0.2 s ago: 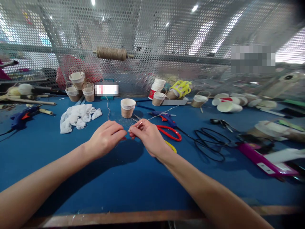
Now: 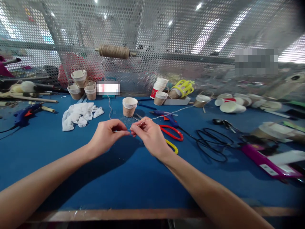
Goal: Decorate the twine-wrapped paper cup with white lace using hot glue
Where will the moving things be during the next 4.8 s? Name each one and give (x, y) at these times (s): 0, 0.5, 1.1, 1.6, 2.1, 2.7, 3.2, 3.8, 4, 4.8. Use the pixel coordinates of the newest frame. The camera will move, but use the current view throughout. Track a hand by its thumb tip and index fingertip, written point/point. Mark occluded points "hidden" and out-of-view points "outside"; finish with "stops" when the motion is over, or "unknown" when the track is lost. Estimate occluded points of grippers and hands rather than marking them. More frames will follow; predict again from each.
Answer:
thin twine strand: (152, 119) (154, 117) (157, 116) (159, 116) (155, 117) (158, 116) (156, 117) (156, 116) (154, 119) (153, 117)
left hand: (129, 132)/(126, 134) (128, 130)/(126, 134) (121, 121)/(120, 120) (128, 128)/(124, 132) (125, 132)/(128, 133) (127, 131)/(125, 125) (126, 128)/(124, 130) (120, 129)/(128, 128) (124, 131)/(126, 131) (124, 131)/(124, 130)
right hand: (131, 126)/(136, 127) (133, 123)/(138, 125) (136, 121)/(141, 122) (135, 122)/(139, 125) (134, 124)/(139, 125) (136, 121)/(140, 123) (135, 122)/(139, 124) stops

